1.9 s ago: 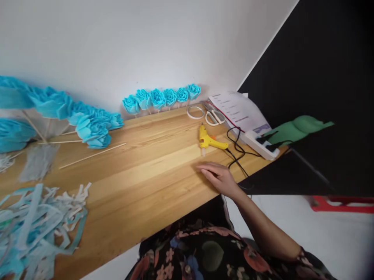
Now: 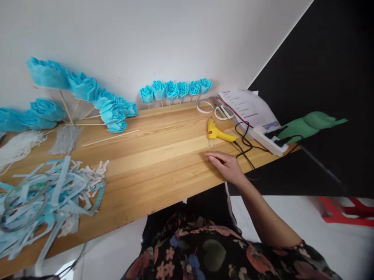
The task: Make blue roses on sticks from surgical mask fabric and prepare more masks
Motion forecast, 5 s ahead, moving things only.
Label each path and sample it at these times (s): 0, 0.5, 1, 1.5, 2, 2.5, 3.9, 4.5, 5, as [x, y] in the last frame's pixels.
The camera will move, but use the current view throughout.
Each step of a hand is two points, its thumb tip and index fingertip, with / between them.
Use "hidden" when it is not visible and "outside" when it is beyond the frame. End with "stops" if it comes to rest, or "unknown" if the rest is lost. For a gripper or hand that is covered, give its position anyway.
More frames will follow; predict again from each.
stack of blue surgical masks: hidden hidden hidden [167, 131] [158, 137] [152, 142] hidden [159, 137] [148, 137]
blue surgical mask: hidden hidden hidden hidden hidden [168, 131] [184, 146] stops
blue surgical mask: hidden hidden hidden hidden hidden hidden hidden [161, 136] [173, 121]
right hand: [209, 157]/[204, 156] [215, 157]/[206, 155] [226, 137]/[220, 131] [181, 133]/[170, 129] [161, 133]/[169, 133] [173, 123]/[176, 131] [177, 124]/[175, 118] [166, 132]/[173, 132] [178, 118]/[177, 121]

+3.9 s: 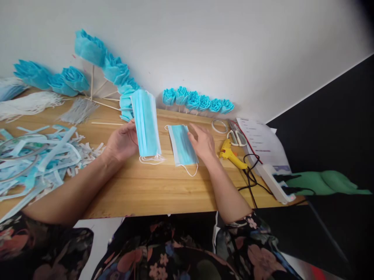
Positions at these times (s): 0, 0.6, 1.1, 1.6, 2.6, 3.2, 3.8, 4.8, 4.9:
stack of blue surgical masks: hidden [167, 138] [156, 135] [146, 127] [166, 140] [156, 138] [152, 125] [156, 131] [157, 133]
blue surgical mask: hidden [169, 138] [185, 128] [187, 136] [186, 155] [186, 155] hidden hidden hidden
blue surgical mask: hidden hidden hidden hidden [174, 140] [211, 122] [189, 161] stops
blue surgical mask: hidden hidden hidden hidden hidden hidden hidden [183, 129] [195, 127]
right hand: [188, 132]/[187, 126] [175, 136]/[181, 138] [191, 127]/[189, 129] [193, 128]/[191, 123] [178, 136]/[183, 145] [216, 119]/[213, 121] [190, 127]/[193, 118] [191, 127]/[188, 130] [201, 122]/[196, 122]

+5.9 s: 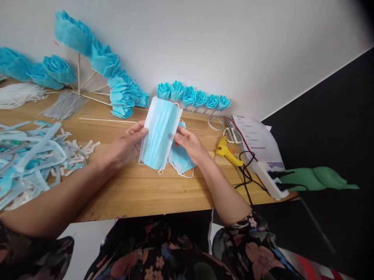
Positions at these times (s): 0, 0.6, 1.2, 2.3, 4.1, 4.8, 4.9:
stack of blue surgical masks: [160, 133] hidden hidden [176, 131] [156, 132] [151, 138] [153, 138]
blue surgical mask: hidden [195, 127] [180, 136] hidden hidden hidden hidden
left hand: [150, 129]/[155, 123] [153, 131]/[155, 125] [149, 130]/[152, 126] [157, 135]/[159, 125] [137, 117]/[154, 117] [133, 112]/[155, 117] [147, 123]/[155, 122]
right hand: [171, 135]/[166, 128] [202, 118]/[197, 114] [187, 128]/[185, 122] [183, 127]/[184, 125] [163, 114]/[164, 116] [154, 122]/[156, 125] [154, 122]/[155, 125]

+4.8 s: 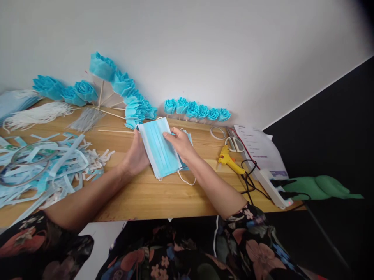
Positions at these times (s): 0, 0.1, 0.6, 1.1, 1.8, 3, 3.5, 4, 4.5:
stack of blue surgical masks: [160, 148] [161, 147] [152, 147] [157, 149] [156, 150] [158, 147] [168, 142] [175, 132] [175, 140]
blue surgical mask: hidden hidden hidden [190, 163] [185, 151] hidden hidden hidden hidden
blue surgical mask: hidden [186, 148] [180, 148] [189, 133] hidden hidden hidden hidden hidden
left hand: [145, 126]/[163, 129] [156, 135]/[163, 133] [151, 142]/[152, 133] [149, 128]/[159, 130] [154, 145]/[155, 138] [159, 142]/[158, 133] [172, 144]/[166, 131] [176, 142]/[169, 133] [173, 147]/[166, 144]
right hand: [162, 133]/[164, 136] [162, 133]/[163, 136] [182, 142]/[189, 142] [191, 128]/[188, 126] [181, 131]/[181, 134] [165, 147]/[169, 125] [171, 146]/[167, 140] [173, 142]/[170, 140] [175, 147]/[172, 146]

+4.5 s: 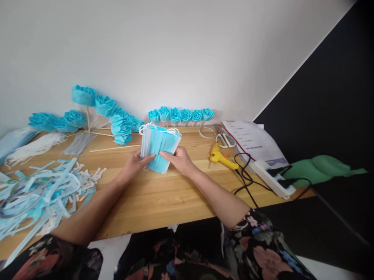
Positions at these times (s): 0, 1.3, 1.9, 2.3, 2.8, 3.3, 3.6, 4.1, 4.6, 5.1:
stack of blue surgical masks: [160, 148] [148, 155] [148, 159] [153, 147] [169, 143] [180, 135] [176, 139] [167, 149] [161, 140] [163, 147]
left hand: [158, 154]/[155, 153] [141, 160]/[141, 156] [141, 162]/[140, 160] [148, 154]/[146, 153] [156, 159]/[155, 159] [142, 146]/[146, 141] [145, 144]/[153, 143] [158, 159]/[155, 156] [155, 155]/[150, 149] [156, 156]/[152, 154]
right hand: [159, 154]/[159, 154] [174, 135]/[167, 135] [185, 127]/[183, 136] [178, 133]/[166, 135] [171, 140]/[170, 138] [183, 134]/[183, 130] [179, 135]/[179, 132] [162, 152]/[162, 147] [161, 152]/[163, 152] [161, 152]/[162, 154]

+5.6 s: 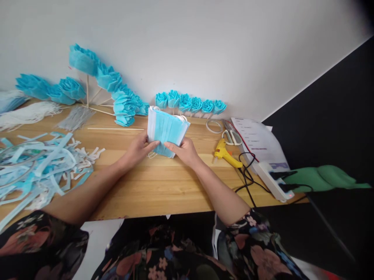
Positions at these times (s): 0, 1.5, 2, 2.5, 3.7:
stack of blue surgical masks: [166, 133] [162, 131] [166, 125] [192, 113] [183, 116]
left hand: [160, 143]/[158, 135] [159, 141]/[155, 133] [159, 141]/[156, 139] [154, 135]/[155, 130] [155, 134]/[158, 136]
right hand: [164, 143]/[165, 144] [165, 142]/[169, 147] [167, 139]/[170, 147] [185, 124]/[184, 126] [179, 129]/[178, 134]

